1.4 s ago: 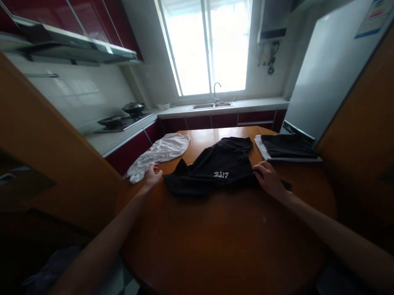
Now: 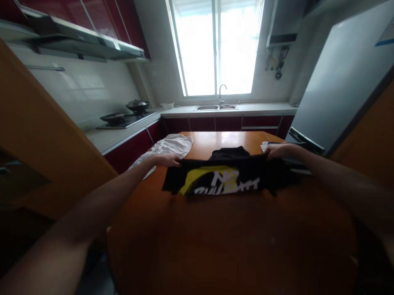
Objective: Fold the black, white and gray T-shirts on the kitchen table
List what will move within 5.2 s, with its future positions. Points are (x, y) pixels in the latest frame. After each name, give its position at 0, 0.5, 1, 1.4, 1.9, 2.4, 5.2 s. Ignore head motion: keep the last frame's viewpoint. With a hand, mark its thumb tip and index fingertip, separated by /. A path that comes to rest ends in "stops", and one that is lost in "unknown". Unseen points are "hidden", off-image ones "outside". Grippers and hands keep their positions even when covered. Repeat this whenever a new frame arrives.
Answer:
black T-shirt with white LIFE print: (225, 174) (225, 101) (224, 182) (227, 193) (228, 195) (228, 197) (221, 199)
left hand: (183, 166)/(181, 165) (166, 93)/(169, 89) (160, 209)/(165, 204) (157, 240)/(168, 221) (195, 262)/(203, 264) (193, 223)/(199, 210) unknown

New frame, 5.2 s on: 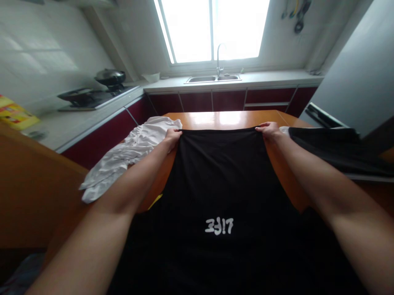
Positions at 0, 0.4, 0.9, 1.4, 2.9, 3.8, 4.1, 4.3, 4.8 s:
black T-shirt with white LIFE print: (220, 205) (220, 204) (220, 199) (222, 193) stops
right hand: (255, 129)/(258, 126) (253, 129)/(256, 126) (241, 134)/(248, 129) (233, 147)/(233, 139) (234, 143)/(231, 138) (239, 135)/(245, 129) (235, 135)/(238, 127) (225, 158)/(223, 147) (256, 206)/(247, 186)

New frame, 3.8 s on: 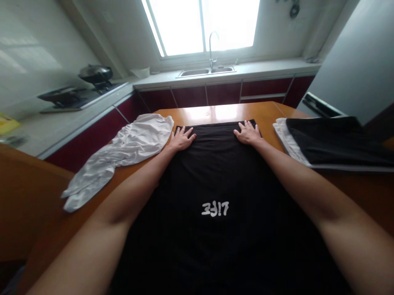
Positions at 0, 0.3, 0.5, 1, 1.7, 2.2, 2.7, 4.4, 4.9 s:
left hand: (196, 134)/(192, 127) (200, 133)/(197, 125) (208, 150)/(206, 139) (188, 164)/(184, 152) (199, 274)/(208, 232) (213, 285)/(223, 242) (191, 218)/(188, 192) unknown
right hand: (234, 130)/(240, 123) (230, 130)/(233, 121) (219, 155)/(217, 143) (252, 206)/(242, 185) (271, 272)/(257, 231) (247, 251)/(235, 217) (226, 225)/(223, 200) (232, 234)/(222, 209) (234, 232)/(222, 214)

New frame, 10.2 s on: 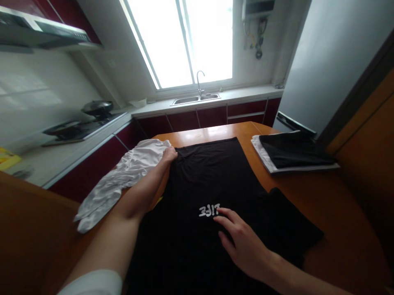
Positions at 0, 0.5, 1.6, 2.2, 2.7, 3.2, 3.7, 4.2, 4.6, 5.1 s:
black T-shirt with white LIFE print: (209, 195) hidden (210, 196) (210, 196) (210, 196) (212, 198) (214, 195) (217, 195) stops
right hand: (223, 233)/(210, 218) (222, 233)/(211, 218) (223, 232)/(211, 218) (225, 225)/(215, 214) (224, 227)/(216, 219) (223, 229)/(216, 222) (225, 225)/(217, 218) (216, 240)/(209, 241) (204, 267)/(193, 260) (201, 273)/(187, 250)

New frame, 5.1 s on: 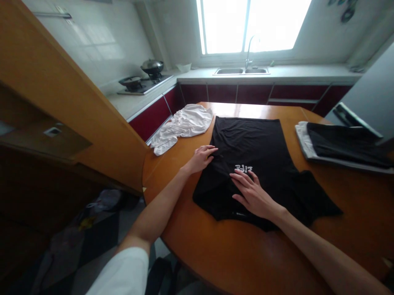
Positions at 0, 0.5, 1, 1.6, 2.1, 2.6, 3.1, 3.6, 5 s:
left hand: (212, 157)/(218, 150) (198, 194)/(201, 187) (192, 192)/(198, 190) (209, 164)/(215, 162) (210, 154)/(216, 149) (200, 152)/(206, 151) (216, 163)/(220, 154) (220, 168)/(220, 153) (223, 168)/(228, 159)
right hand: (235, 195)/(227, 180) (235, 196)/(229, 181) (235, 198)/(227, 178) (234, 198)/(226, 186) (238, 179)/(231, 174) (221, 159)/(220, 158) (221, 159)/(222, 151) (221, 160)/(220, 150) (227, 177)/(228, 171)

